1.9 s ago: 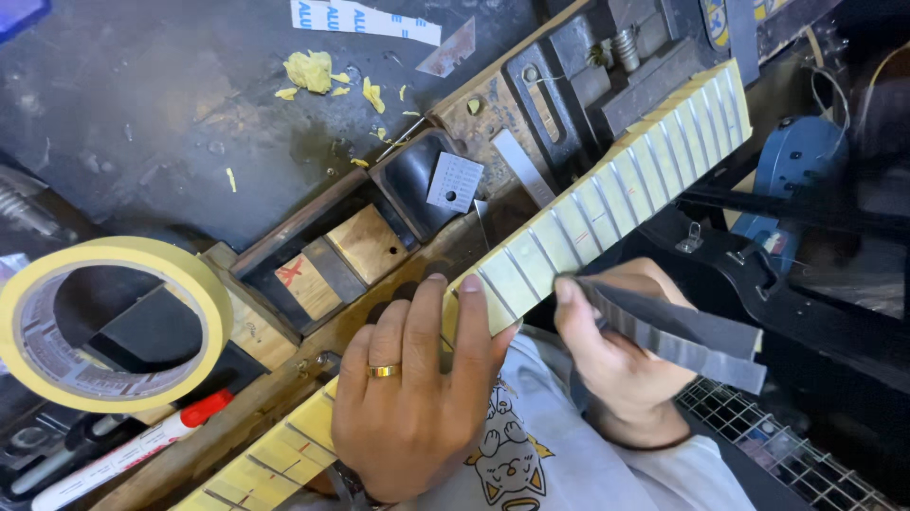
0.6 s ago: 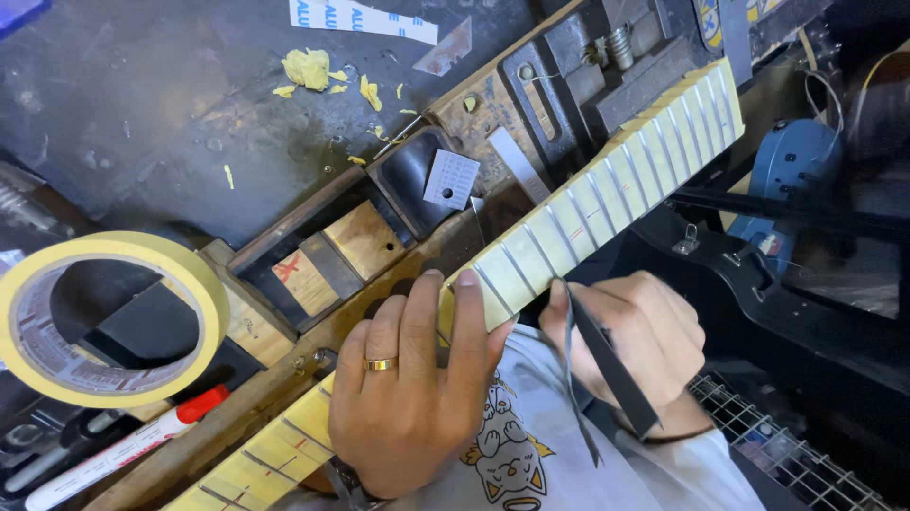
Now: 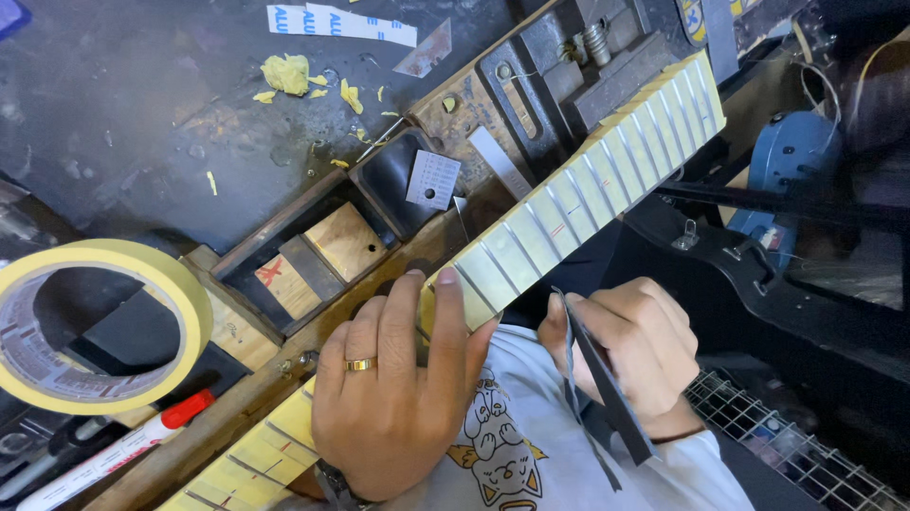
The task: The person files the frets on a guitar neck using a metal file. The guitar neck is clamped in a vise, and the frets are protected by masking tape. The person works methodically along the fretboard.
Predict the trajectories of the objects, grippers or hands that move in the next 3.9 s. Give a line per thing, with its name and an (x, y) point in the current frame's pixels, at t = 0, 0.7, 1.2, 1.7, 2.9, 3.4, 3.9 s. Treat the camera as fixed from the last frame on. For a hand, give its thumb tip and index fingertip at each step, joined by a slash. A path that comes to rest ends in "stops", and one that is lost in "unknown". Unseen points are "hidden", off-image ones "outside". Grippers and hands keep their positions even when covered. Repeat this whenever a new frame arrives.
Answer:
folded dark gray sandpaper strip: (603, 378) (595, 358) (587, 335) (602, 347) (611, 271) (621, 289) (585, 244)
right hand: (547, 295)/(567, 299) (525, 294)/(545, 288) (513, 274)/(534, 277) (531, 278)/(548, 287) (505, 233)/(523, 253) (513, 231)/(536, 251) (496, 202)/(520, 230)

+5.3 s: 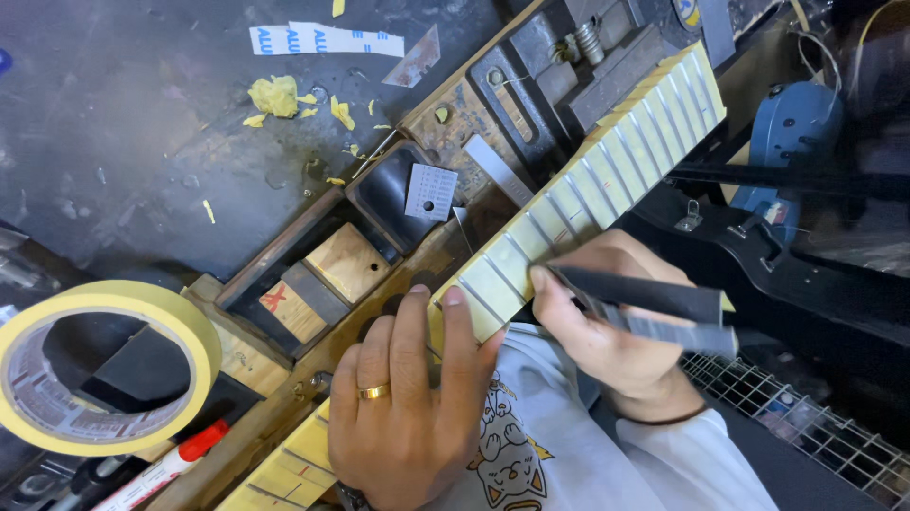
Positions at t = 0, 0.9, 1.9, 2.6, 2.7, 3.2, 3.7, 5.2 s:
folded dark gray sandpaper strip: (640, 301) (642, 296) (584, 382) (612, 367) (602, 355) (606, 310) (632, 342) (587, 300)
right hand: (530, 270)/(546, 285) (533, 272)/(548, 277) (539, 311)/(549, 301) (535, 296)/(558, 291) (528, 283)/(549, 284) (512, 257)/(551, 307) (535, 285)/(556, 292) (500, 249)/(548, 309)

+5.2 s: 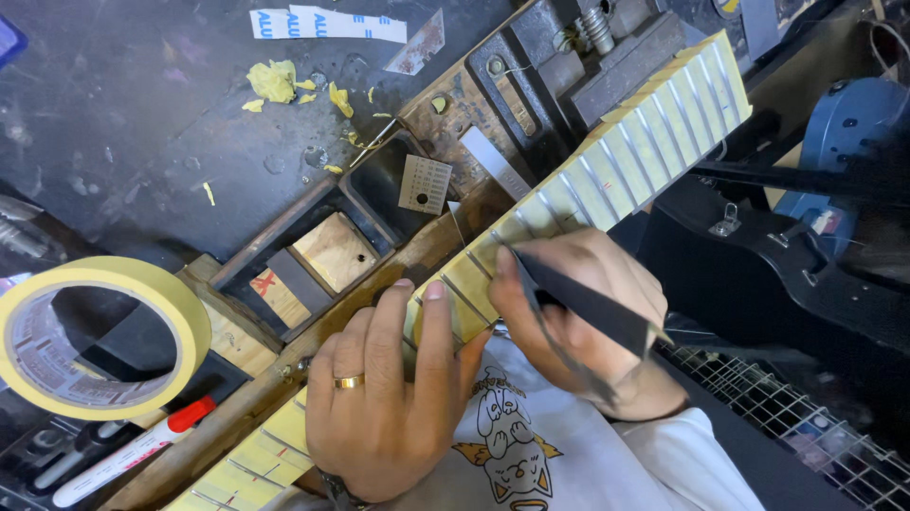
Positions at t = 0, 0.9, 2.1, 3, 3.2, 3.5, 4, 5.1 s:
folded dark gray sandpaper strip: (580, 304) (570, 273) (617, 353) (547, 343) (490, 288) (499, 272) (539, 244) (637, 356)
left hand: (489, 342)/(437, 289) (483, 341)/(434, 289) (488, 333)/(430, 288) (483, 339)/(427, 287) (414, 355)/(425, 285) (483, 345)/(429, 286) (491, 346)/(432, 289) (492, 332)/(429, 293)
right hand: (492, 246)/(540, 311) (486, 235)/(508, 231) (535, 289)/(549, 291) (509, 285)/(516, 284) (485, 241)/(493, 246) (493, 245)/(490, 233) (477, 240)/(526, 245) (553, 323)/(558, 311)

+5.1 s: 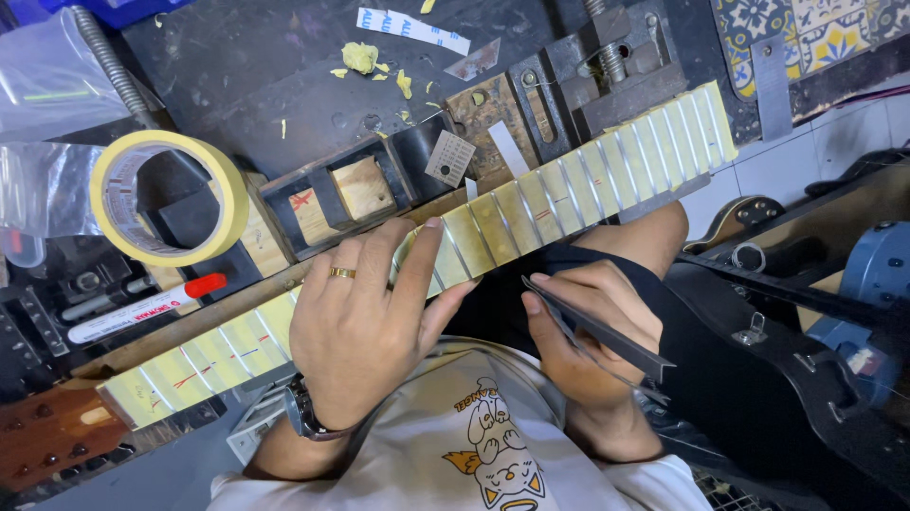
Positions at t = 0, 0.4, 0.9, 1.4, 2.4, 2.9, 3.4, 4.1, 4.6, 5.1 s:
folded dark gray sandpaper strip: (597, 332) (604, 323) (605, 306) (621, 295) (625, 299) (600, 258) (615, 255) (582, 233) (602, 311) (538, 323)
right hand: (530, 286)/(536, 278) (527, 276)/(537, 269) (527, 259)/(536, 264) (530, 255)/(538, 271) (528, 260)/(545, 275) (509, 215)/(521, 238) (512, 227)/(530, 239) (500, 197)/(515, 205) (537, 251)/(545, 255) (515, 256)/(525, 254)

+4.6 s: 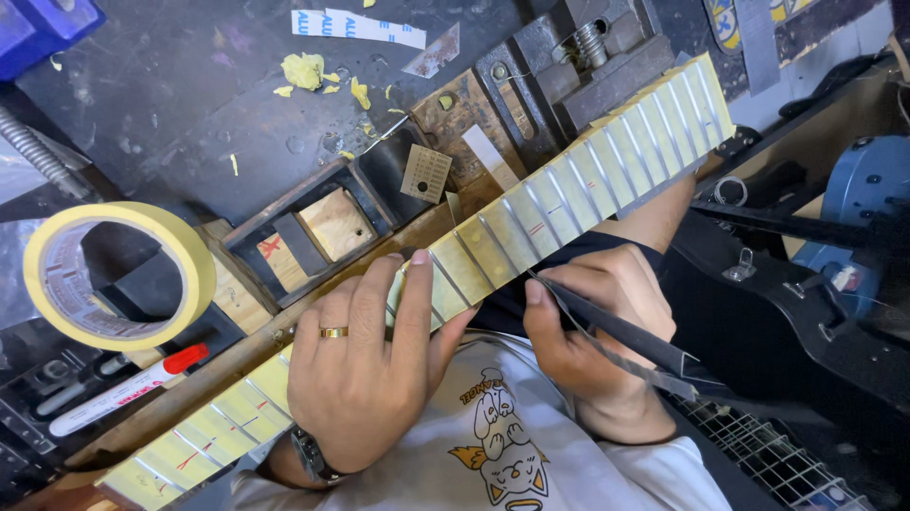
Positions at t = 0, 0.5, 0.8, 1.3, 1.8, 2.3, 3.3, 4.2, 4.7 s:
folded dark gray sandpaper strip: (614, 332) (549, 352) (444, 274) (469, 255) (555, 334) (626, 297) (559, 229) (630, 307) (552, 209)
right hand: (537, 274)/(545, 277) (513, 279)/(524, 278) (491, 212)/(478, 226) (485, 219)/(482, 226) (505, 289)/(518, 313) (531, 273)/(546, 270) (483, 211)/(516, 203) (535, 269)/(568, 255) (475, 207)/(502, 213)

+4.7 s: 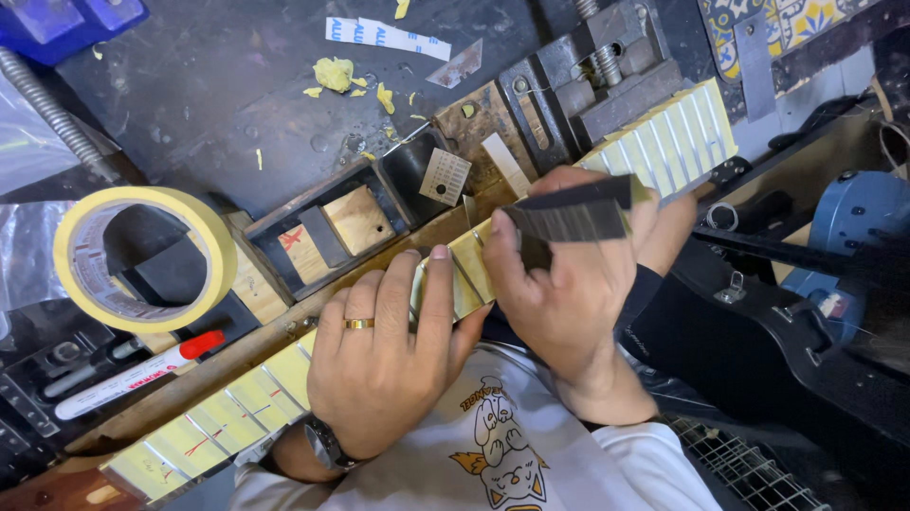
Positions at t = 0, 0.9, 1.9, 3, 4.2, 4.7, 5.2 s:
folded dark gray sandpaper strip: (572, 212) (586, 255) (626, 319) (559, 273) (578, 211) (595, 257) (617, 324)
right hand: (499, 207)/(523, 214) (503, 227)/(538, 216) (534, 277)/(565, 274) (490, 233)/(519, 227) (496, 200)/(525, 207) (503, 225)/(534, 227) (542, 279)/(556, 289)

